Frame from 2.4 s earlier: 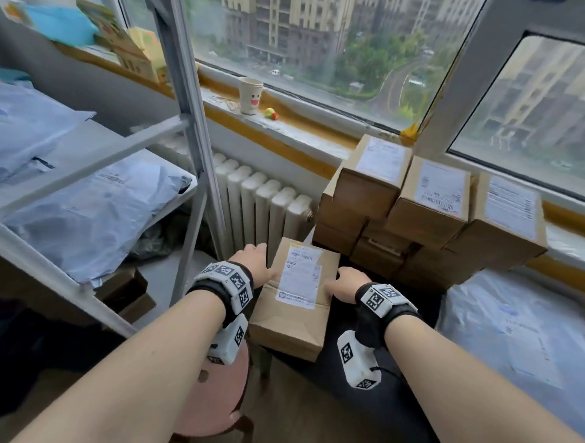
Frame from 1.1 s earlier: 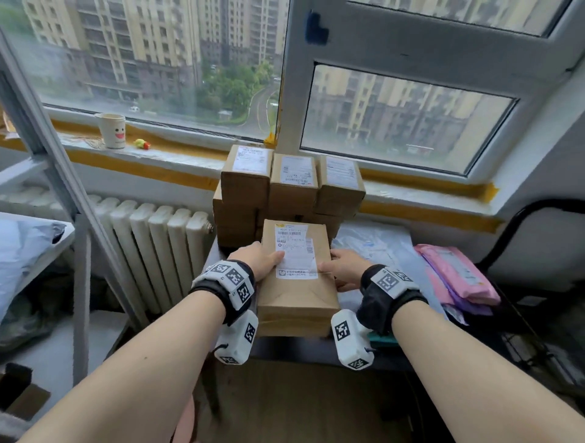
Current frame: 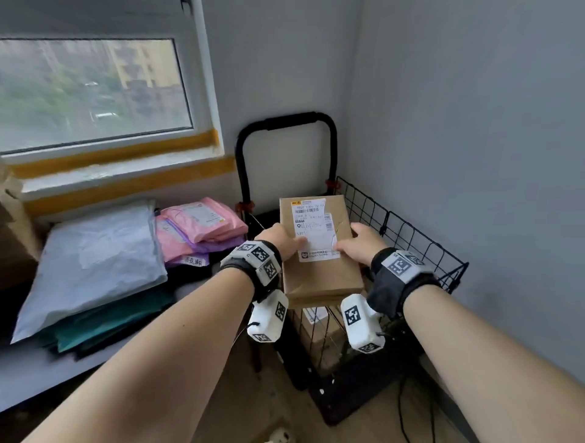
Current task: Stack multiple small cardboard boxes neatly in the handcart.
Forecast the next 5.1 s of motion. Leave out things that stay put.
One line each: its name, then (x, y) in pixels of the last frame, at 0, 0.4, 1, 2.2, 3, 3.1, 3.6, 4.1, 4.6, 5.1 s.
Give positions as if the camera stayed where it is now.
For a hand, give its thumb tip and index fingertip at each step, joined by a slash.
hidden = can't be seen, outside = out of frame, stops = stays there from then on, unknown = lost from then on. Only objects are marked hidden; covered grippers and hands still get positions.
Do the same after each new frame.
larger cardboard box with yellow-marked label: (319, 247) (365, 213) (378, 243) (371, 280) (370, 285) (369, 282) (376, 284) stops
left hand: (307, 238)/(293, 239) (349, 201)/(342, 210) (361, 239)/(361, 244) (350, 277)/(354, 282) (308, 289)/(288, 284) (306, 288)/(286, 285) (300, 253)/(291, 243) (302, 257)/(291, 247) (301, 255)/(291, 245) (305, 237)/(295, 228)
right hand: (333, 246)/(334, 235) (378, 206)/(375, 200) (387, 232)/(382, 229) (373, 261)/(378, 254) (354, 265)/(350, 263) (351, 258)/(347, 259) (323, 242)/(315, 236) (322, 244)/(311, 240) (323, 245)/(312, 240) (323, 233)/(315, 227)

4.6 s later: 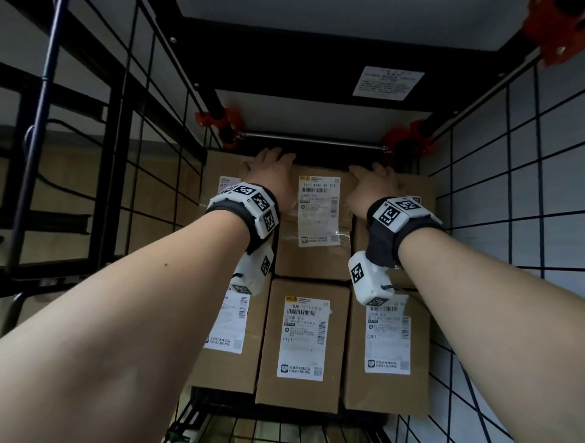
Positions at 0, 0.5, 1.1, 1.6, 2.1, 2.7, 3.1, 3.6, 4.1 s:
left hand: (290, 191)/(291, 151) (289, 185)/(290, 133) unknown

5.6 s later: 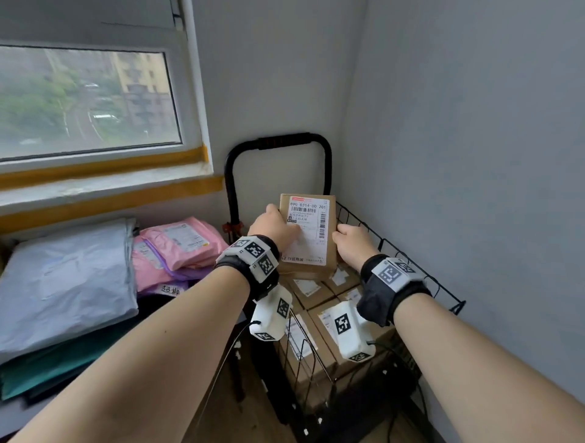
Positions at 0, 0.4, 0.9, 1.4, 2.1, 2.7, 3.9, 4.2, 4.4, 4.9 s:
small cardboard box with red-marked label: (307, 234) (319, 226) (299, 228) (281, 257) (279, 275) (282, 274) (283, 282) (283, 282) hidden hidden
left hand: (296, 224)/(282, 215) (307, 217)/(296, 215) (290, 227)/(280, 227) (272, 256)/(261, 260) (270, 278)/(259, 281) (273, 279)/(261, 281) (252, 232)/(241, 221) (191, 261)/(175, 240) (97, 280)/(83, 254) outside
right hand: (335, 234)/(333, 247) (337, 226)/(330, 231) (314, 226)/(308, 226) (292, 254)/(285, 256) (290, 271)/(287, 271) (293, 273)/(289, 273) (275, 226)/(264, 222) (208, 246)/(200, 236) (142, 255)/(125, 245) outside

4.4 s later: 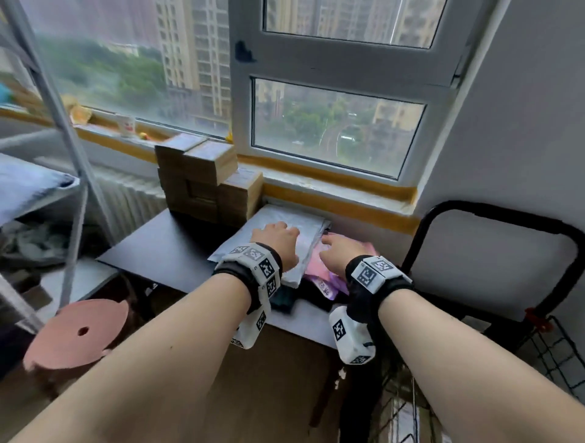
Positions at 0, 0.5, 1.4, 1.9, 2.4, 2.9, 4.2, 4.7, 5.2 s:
small cardboard box with white barcode label: (177, 151) (177, 151) (177, 151) (181, 146) (184, 150) (173, 136) (298, 166) (440, 266) (509, 300)
left hand: (295, 250)/(296, 230) (209, 203)/(211, 185) (185, 149)/(189, 140) (170, 142)/(170, 135) (174, 140)/(171, 152) (163, 125)/(165, 141) (296, 159)/(290, 158) (438, 251)/(419, 246) (500, 280)/(484, 290)
right hand: (326, 251)/(320, 238) (237, 198)/(234, 193) (214, 151)/(216, 144) (191, 144)/(199, 146) (192, 143)/(202, 146) (178, 129)/(188, 131) (307, 179)/(323, 176) (458, 288)/(484, 277) (538, 320)/(553, 309)

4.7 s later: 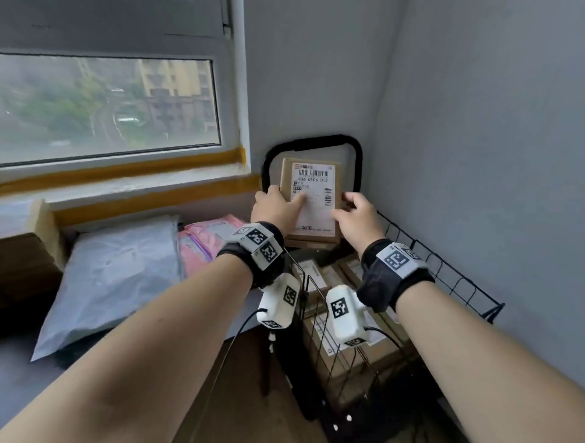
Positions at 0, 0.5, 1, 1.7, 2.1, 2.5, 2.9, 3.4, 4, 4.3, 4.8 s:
small cardboard box with white barcode label: (311, 201) (350, 200) (346, 230) (337, 266) (335, 274) (333, 271) (333, 271) (335, 266) (338, 254) (338, 254) hidden
left hand: (303, 190)/(283, 194) (339, 191)/(333, 203) (332, 225)/(330, 234) (322, 265)/(323, 267) (313, 262)/(308, 260) (321, 273)/(291, 263) (320, 273)/(291, 263) (318, 270)/(291, 263) (314, 232)/(300, 228) (300, 214)/(286, 206) (189, 257)/(171, 236)
right hand: (330, 211)/(338, 193) (369, 205)/(370, 193) (360, 233)/(357, 223) (347, 263)/(344, 260) (344, 266)/(344, 264) (340, 267)/(342, 266) (341, 268)/(342, 268) (342, 258)/(343, 256) (335, 216)/(327, 212) (322, 201)/(312, 194) (208, 235)/(208, 239)

